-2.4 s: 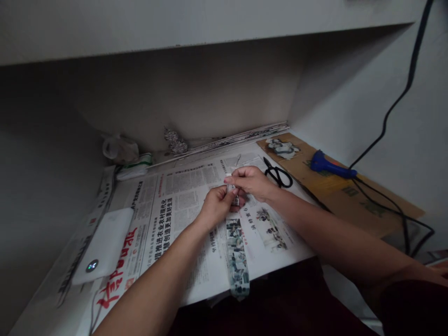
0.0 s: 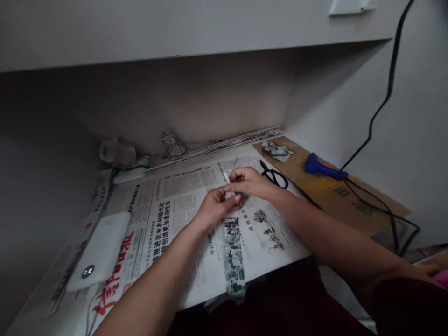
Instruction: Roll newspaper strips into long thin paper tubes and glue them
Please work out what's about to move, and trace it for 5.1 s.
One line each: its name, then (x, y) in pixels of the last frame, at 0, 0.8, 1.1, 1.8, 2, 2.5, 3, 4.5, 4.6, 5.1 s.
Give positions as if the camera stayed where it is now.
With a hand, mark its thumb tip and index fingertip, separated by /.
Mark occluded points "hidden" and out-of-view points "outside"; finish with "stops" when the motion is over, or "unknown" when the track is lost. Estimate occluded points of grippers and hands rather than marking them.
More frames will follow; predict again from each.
left hand: (242, 195)/(243, 194) (234, 187)/(235, 190) (231, 184)/(233, 189) (234, 187)/(235, 192) stops
right hand: (225, 187)/(230, 184) (274, 151)/(278, 152) (275, 140)/(286, 144) (230, 177)/(229, 181) (230, 177)/(232, 182) (228, 177)/(233, 183) (230, 181)/(231, 186) (229, 178)/(233, 185) (230, 178)/(235, 187) (230, 181)/(235, 189)

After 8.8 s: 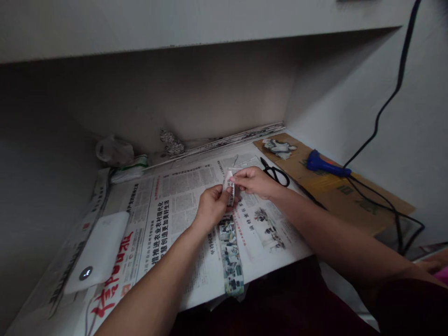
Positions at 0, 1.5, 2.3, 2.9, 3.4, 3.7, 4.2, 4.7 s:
left hand: (235, 188)/(236, 193) (235, 188)/(235, 195) (237, 197)/(238, 194) (240, 193)/(237, 192) (236, 187)/(239, 190) (240, 190)/(239, 196) stops

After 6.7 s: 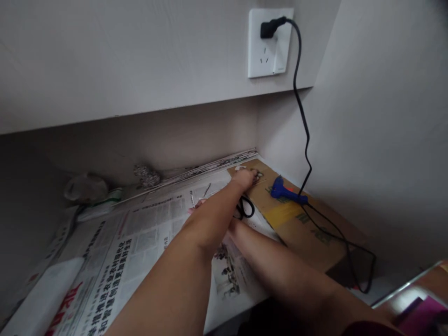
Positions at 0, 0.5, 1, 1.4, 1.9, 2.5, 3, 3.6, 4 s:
left hand: (256, 179)/(255, 174) (259, 170)/(256, 167) (208, 166)/(214, 181) (181, 219)/(184, 216) (195, 241)/(198, 229) (200, 238)/(202, 235) stops

